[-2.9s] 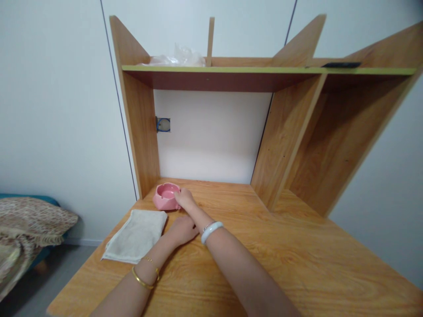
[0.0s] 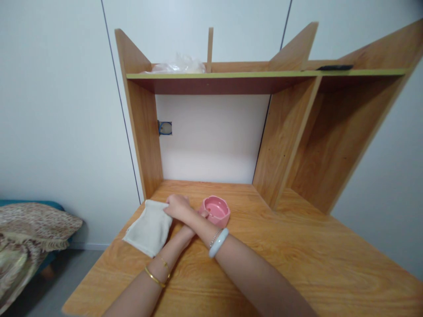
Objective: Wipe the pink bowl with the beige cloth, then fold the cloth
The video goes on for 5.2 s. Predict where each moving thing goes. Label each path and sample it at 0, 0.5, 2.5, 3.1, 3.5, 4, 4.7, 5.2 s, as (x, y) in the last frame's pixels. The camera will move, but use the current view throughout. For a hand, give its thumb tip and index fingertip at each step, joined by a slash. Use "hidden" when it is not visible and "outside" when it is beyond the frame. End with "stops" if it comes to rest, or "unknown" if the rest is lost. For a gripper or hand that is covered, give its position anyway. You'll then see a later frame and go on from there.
beige cloth: (149, 227) (234, 186) hidden (322, 224) (297, 221) (256, 236) (270, 233) (269, 234)
left hand: (209, 212)/(209, 217) (210, 211)/(209, 217) (209, 210)/(209, 219) (209, 211)/(208, 218) (208, 211)/(209, 219) (209, 211)/(208, 217) (212, 214)/(208, 206) (215, 219)/(213, 206)
right hand: (166, 210)/(168, 211) (239, 175)/(241, 178) unknown

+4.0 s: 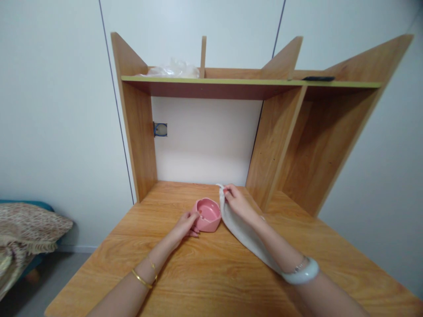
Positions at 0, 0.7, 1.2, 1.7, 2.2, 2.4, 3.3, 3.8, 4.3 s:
pink bowl: (207, 215) (203, 214) (207, 215) (208, 216) (208, 216) (207, 216) (209, 208) (203, 207) (205, 208)
beige cloth: (245, 236) (258, 234) (258, 235) (255, 235) stops
left hand: (201, 212)/(200, 218) (204, 215)/(200, 207) (207, 220)/(205, 207) (206, 223)/(204, 205) (207, 221)/(203, 205) (205, 222)/(202, 205) (214, 224)/(199, 198) (208, 217)/(194, 195) (209, 219)/(194, 197)
right hand: (226, 191)/(223, 193) (216, 212)/(227, 209) (217, 218)/(224, 209) (217, 213)/(227, 197) (214, 221)/(225, 202) (218, 216)/(225, 198) (220, 212)/(228, 197) (214, 213)/(224, 199) (209, 219)/(219, 226)

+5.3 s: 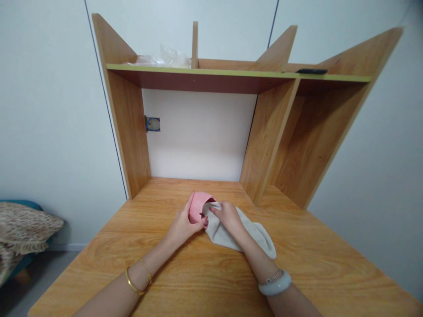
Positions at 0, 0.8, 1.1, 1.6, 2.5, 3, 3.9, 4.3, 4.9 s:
pink bowl: (200, 208) (201, 212) (202, 213) (202, 212) (201, 212) (200, 218) (202, 212) stops
left hand: (205, 219)/(192, 194) (205, 220)/(195, 196) (203, 221)/(195, 196) (207, 221)/(192, 194) (209, 226)/(202, 198) (202, 225)/(203, 201) (208, 226)/(197, 197) (205, 236)/(203, 198) unknown
right hand: (211, 209)/(214, 211) (210, 209)/(214, 210) (215, 207)/(215, 205) (214, 207)/(214, 207) (214, 205)/(216, 197) (210, 210)/(213, 195) (212, 209)/(221, 192) (215, 209)/(217, 185) (217, 207)/(221, 192)

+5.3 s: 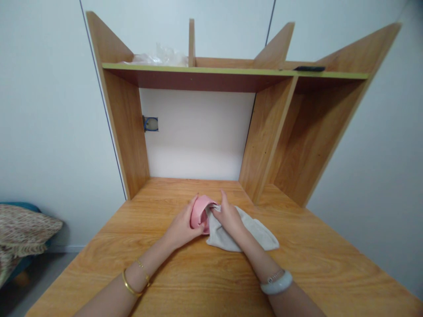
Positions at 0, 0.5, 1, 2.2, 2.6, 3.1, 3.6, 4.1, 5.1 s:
left hand: (203, 226)/(197, 196) (203, 224)/(194, 192) (209, 234)/(197, 196) (206, 229)/(193, 192) (206, 231)/(199, 198) (206, 228)/(206, 200) (207, 231)/(195, 195) (207, 231)/(197, 199) (206, 219)/(189, 188)

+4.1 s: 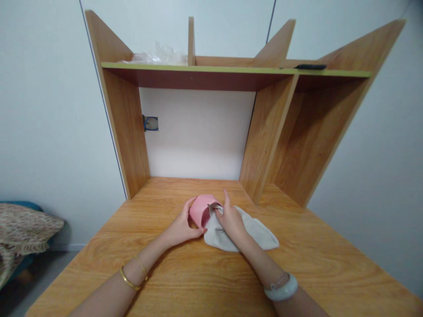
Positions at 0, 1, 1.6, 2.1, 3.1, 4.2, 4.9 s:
pink bowl: (203, 211) (204, 206) (202, 203) (202, 201) (207, 213) (205, 203) (210, 207)
beige cloth: (247, 229) (248, 231) (245, 230) (241, 230) (231, 238) stops
left hand: (206, 231)/(196, 199) (205, 219)/(188, 188) (206, 220)/(191, 191) (205, 221)/(190, 191) (207, 229)/(201, 194) (207, 224)/(191, 191) (211, 229)/(201, 195)
right hand: (217, 210)/(225, 191) (221, 205)/(225, 185) (213, 203)/(220, 193) (204, 209)/(214, 199) (222, 206)/(230, 182) (209, 207)/(215, 193) unknown

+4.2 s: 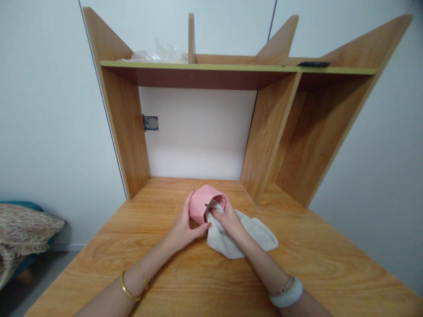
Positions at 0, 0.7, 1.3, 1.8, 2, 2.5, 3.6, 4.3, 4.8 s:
pink bowl: (206, 204) (211, 208) (204, 213) (204, 217) (207, 206) (207, 202) (212, 208) (207, 205) (210, 205)
beige cloth: (234, 238) (233, 239) (233, 240) (232, 240) (232, 239) (231, 239) (243, 233) (233, 239) (236, 240)
left hand: (208, 225)/(191, 192) (211, 231)/(201, 196) (206, 228)/(198, 195) (205, 228)/(200, 195) (202, 218)/(191, 189) (207, 222)/(196, 196) (213, 232)/(202, 199) (210, 225)/(196, 194) (214, 224)/(201, 194)

